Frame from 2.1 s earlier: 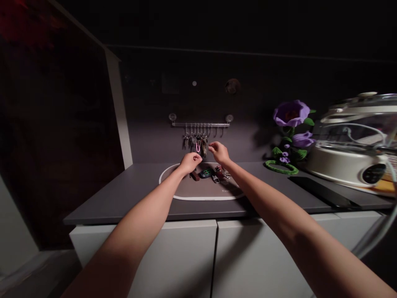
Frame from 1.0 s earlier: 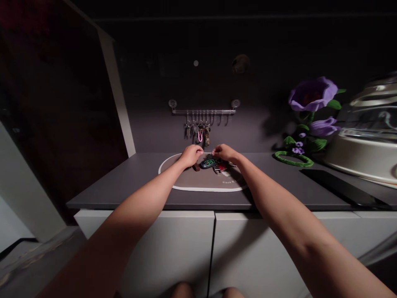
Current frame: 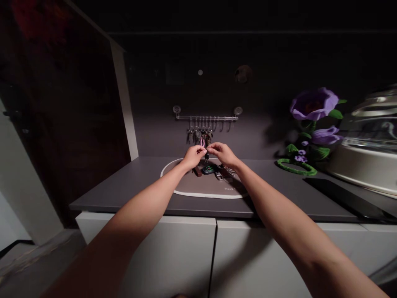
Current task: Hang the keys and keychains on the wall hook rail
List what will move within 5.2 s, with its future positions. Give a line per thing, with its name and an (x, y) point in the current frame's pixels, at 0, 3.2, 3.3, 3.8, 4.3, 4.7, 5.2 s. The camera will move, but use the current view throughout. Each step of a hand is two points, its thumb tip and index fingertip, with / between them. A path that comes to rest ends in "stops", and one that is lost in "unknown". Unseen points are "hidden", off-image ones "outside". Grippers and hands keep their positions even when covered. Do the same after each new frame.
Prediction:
small dark key on ring: (207, 156) (213, 133) stops
left hand: (206, 151)/(207, 152) (195, 150)/(198, 151) (195, 152)/(198, 152) (199, 159)/(196, 161) (197, 161)/(195, 162) (195, 154)/(194, 154) (194, 148)/(195, 146)
right hand: (208, 150)/(207, 150) (213, 139)/(212, 138) (211, 143)/(210, 142) (204, 156)/(202, 157) (203, 159)/(201, 159) (203, 157)/(201, 158) (200, 153)/(198, 152)

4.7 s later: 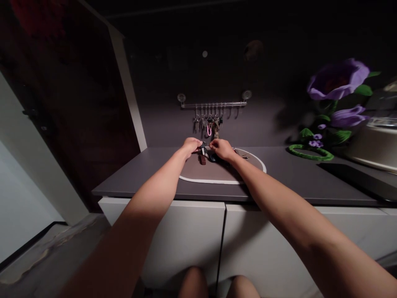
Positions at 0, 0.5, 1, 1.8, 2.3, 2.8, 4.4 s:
black key with brown leather fob: (202, 156) (204, 152) (205, 150) (210, 147) (221, 135) (232, 124) (227, 127)
left hand: (202, 143)/(202, 143) (202, 137)/(202, 135) (201, 134)/(202, 132) (209, 139)/(210, 139) (211, 139)/(212, 142) (211, 139)/(212, 143) (214, 143)/(215, 145)
right hand: (211, 146)/(209, 147) (208, 142)/(206, 141) (209, 137)/(208, 138) (213, 130)/(214, 132) (225, 120)/(224, 124) (233, 107)/(231, 112) unknown

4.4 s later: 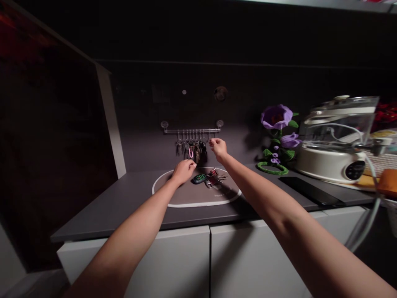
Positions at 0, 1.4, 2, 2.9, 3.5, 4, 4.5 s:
key bunch with green-buttoned remote and red tag: (205, 180) (202, 175) (198, 167) (196, 163) (203, 165) (208, 165) (212, 155)
left hand: (195, 165)/(196, 166) (201, 174)/(199, 169) (194, 162)/(191, 157) (192, 159)/(189, 152) (198, 166)/(196, 159) (204, 167)/(202, 166) (197, 163)/(198, 167)

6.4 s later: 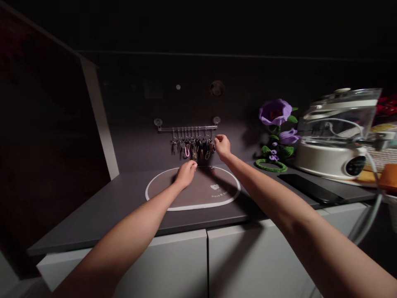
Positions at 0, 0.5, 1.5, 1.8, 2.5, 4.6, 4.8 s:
small red key set: (212, 170) (212, 170) (207, 174) (207, 172) (205, 167) hidden (214, 147)
left hand: (195, 165)/(197, 167) (198, 171)/(200, 171) (200, 176)/(201, 174) (199, 175)/(200, 174) (198, 172)/(199, 171) (199, 173)/(199, 172) (200, 175)/(195, 161)
right hand: (215, 139)/(215, 136) (214, 164)/(213, 164) (209, 168)/(209, 170) (208, 166)/(207, 168) (206, 159)/(207, 161) unknown

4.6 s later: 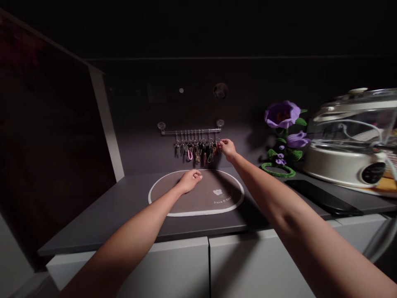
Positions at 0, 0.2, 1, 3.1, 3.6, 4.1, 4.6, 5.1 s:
black key with brown leather fob: (203, 152) (203, 152) (203, 152) (199, 149) (196, 140) (186, 178) (180, 184) (180, 184)
key bunch with green-buttoned remote and red tag: (212, 150) (212, 150) (212, 150) (206, 142) (203, 133) (198, 175) (206, 181) (198, 189)
small red key set: hidden (217, 151) (217, 151) (219, 138) (216, 128) (206, 166) hidden hidden
keys with pink carabiner: (190, 154) (190, 154) (190, 154) hidden hidden (180, 176) (165, 187) (162, 187)
brass key bunch: (197, 156) (197, 156) (197, 156) hidden hidden (184, 175) hidden hidden
small silver key on ring: (176, 148) (176, 148) (176, 148) (176, 148) (171, 156) (166, 164) hidden hidden
silver key bunch: (183, 151) (183, 151) (183, 151) hidden hidden (174, 171) (172, 181) (169, 183)
left hand: (201, 177)/(201, 175) (203, 179)/(198, 165) (196, 201)/(174, 167) unknown

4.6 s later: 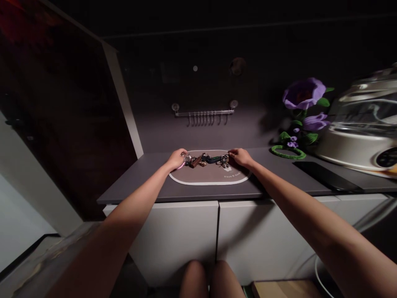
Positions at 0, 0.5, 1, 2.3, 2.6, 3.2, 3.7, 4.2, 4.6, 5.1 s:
small silver key on ring: hidden hidden hidden hidden hidden hidden (177, 156) (178, 153) (180, 154) (187, 143)
left hand: (185, 158)/(188, 154) (186, 151)/(185, 151) (181, 148)/(182, 166) (182, 161)/(182, 159) (179, 164)/(181, 160) (177, 161)/(177, 160) (177, 151)/(176, 150) (177, 147)/(177, 148) (179, 150)/(179, 148) (179, 148)/(179, 153)
right hand: (229, 153)/(227, 154) (219, 151)/(218, 154) (223, 146)/(225, 166) (186, 155)/(185, 156) (187, 157)/(185, 157) (186, 158)/(184, 158) (181, 156)/(181, 155) (180, 150)/(179, 151) (180, 151)/(181, 153) (189, 138)/(190, 140)

